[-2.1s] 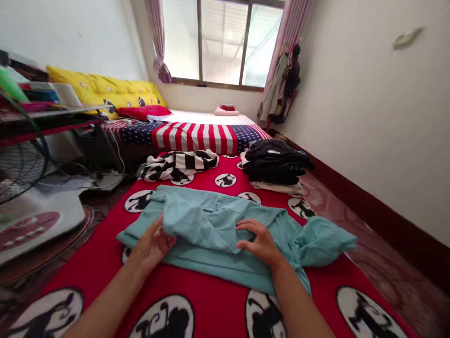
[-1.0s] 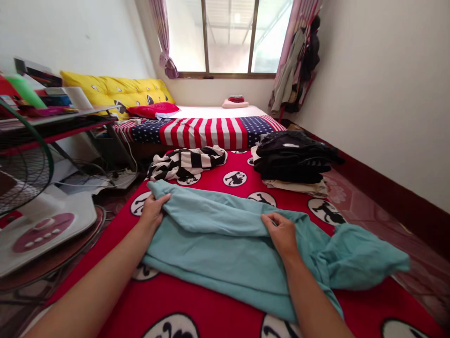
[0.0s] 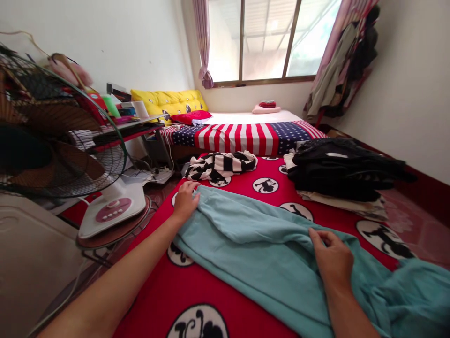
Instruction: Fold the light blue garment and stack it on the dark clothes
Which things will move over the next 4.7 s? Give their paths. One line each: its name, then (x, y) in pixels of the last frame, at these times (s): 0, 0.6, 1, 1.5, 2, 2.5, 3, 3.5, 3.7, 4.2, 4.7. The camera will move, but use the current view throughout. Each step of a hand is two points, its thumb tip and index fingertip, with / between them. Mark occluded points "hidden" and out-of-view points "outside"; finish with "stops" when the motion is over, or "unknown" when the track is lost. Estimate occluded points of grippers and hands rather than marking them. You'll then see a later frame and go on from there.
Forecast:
left hand: (204, 197)/(204, 186) (252, 219)/(256, 208) (254, 239)/(271, 223) (249, 237)/(266, 231) (273, 255)/(277, 253) (251, 239)/(256, 234) (223, 237)/(234, 242) (255, 237)/(261, 222) (257, 243)/(262, 225) (200, 214)/(210, 212) (220, 216)/(227, 219)
right hand: (312, 230)/(314, 235) (311, 228)/(310, 233) (324, 262)/(316, 243) (340, 255)/(327, 250) (323, 259)/(319, 261) (284, 249)/(275, 250) (288, 253)/(281, 254) (259, 246)/(259, 226) (262, 255)/(266, 230) stops

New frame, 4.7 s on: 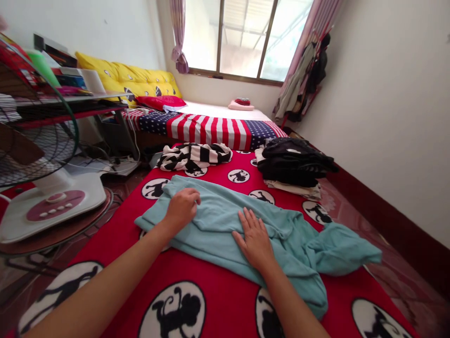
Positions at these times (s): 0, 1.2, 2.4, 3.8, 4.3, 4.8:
light blue hoodie: (246, 235) (243, 228) (240, 231) (239, 231) (239, 228) (240, 225)
left hand: (197, 202)/(203, 205) (239, 229)/(238, 213) stops
right hand: (234, 231)/(239, 212) (296, 217)/(301, 210) unknown

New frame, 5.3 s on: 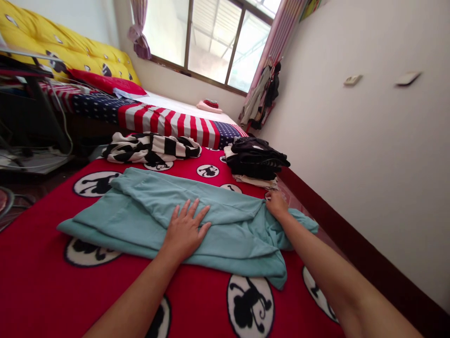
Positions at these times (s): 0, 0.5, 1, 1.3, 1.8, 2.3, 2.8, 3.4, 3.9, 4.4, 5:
light blue hoodie: (210, 221) (208, 219) (205, 220) (203, 221) (202, 222) (202, 220) (201, 222) (197, 222) (204, 223) (205, 224) (199, 220)
left hand: (208, 222)/(209, 206) (210, 227)/(216, 216) (207, 217)/(206, 204) (195, 207)/(198, 200) (210, 226)/(222, 211) (239, 228)/(246, 230) (236, 246)/(242, 250) (236, 260)/(244, 257) (241, 210)/(240, 213) (244, 214)/(234, 211) (218, 242)/(223, 227)
right hand: (268, 200)/(264, 196) (299, 209)/(303, 204) unknown

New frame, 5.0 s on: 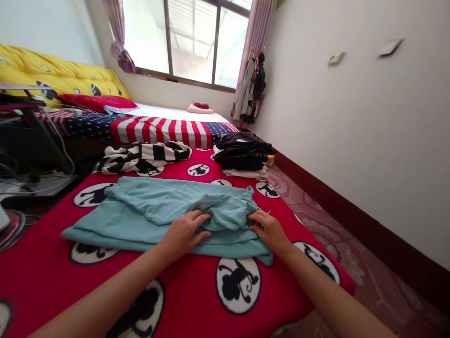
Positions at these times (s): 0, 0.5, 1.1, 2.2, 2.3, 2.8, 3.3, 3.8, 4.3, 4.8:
left hand: (207, 232)/(211, 218) (198, 215)/(205, 216) (195, 217)/(203, 220) (218, 235)/(221, 237) (217, 229)/(219, 230) (207, 232)/(212, 236) (223, 231)/(227, 218) (177, 220)/(183, 214) (202, 209)/(204, 196) (170, 203)/(170, 190)
right hand: (253, 225)/(248, 223) (256, 226)/(251, 223) (259, 219)/(258, 220) (221, 189)/(216, 189) (224, 180)/(219, 179) (230, 186)/(225, 183) (210, 201)/(209, 189) (211, 210)/(210, 201) (222, 186)/(222, 186) (201, 212)/(204, 199)

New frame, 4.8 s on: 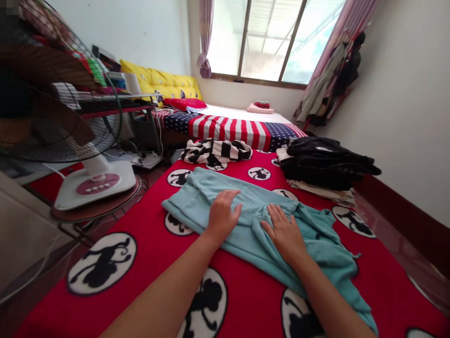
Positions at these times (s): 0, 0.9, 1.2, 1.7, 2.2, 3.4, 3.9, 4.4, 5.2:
light blue hoodie: (253, 227) (249, 215) (247, 213) (259, 217) (288, 229) (310, 250) (301, 250) (286, 240) (302, 244)
left hand: (237, 203)/(238, 191) (170, 199)/(161, 189) (175, 193)/(170, 187) (168, 196)/(165, 190) (217, 178)/(225, 175) (278, 241)/(272, 215) (266, 236)/(259, 213) (267, 240)/(255, 213) (265, 231)/(258, 215)
right hand: (262, 222)/(265, 207) (202, 192)/(201, 183) (188, 191)/(197, 190) (196, 193)/(196, 192) (241, 189)/(239, 191) outside (297, 220)/(303, 227) unknown

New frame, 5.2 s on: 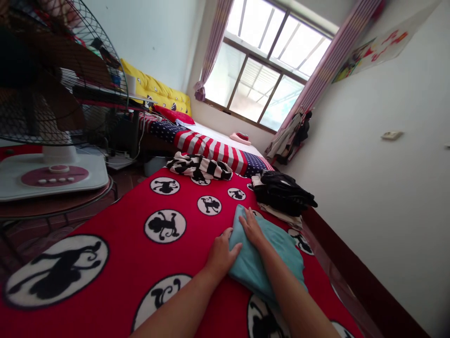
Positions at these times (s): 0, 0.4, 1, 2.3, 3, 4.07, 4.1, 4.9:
right hand: (239, 216)/(243, 209) (246, 224)/(243, 220) stops

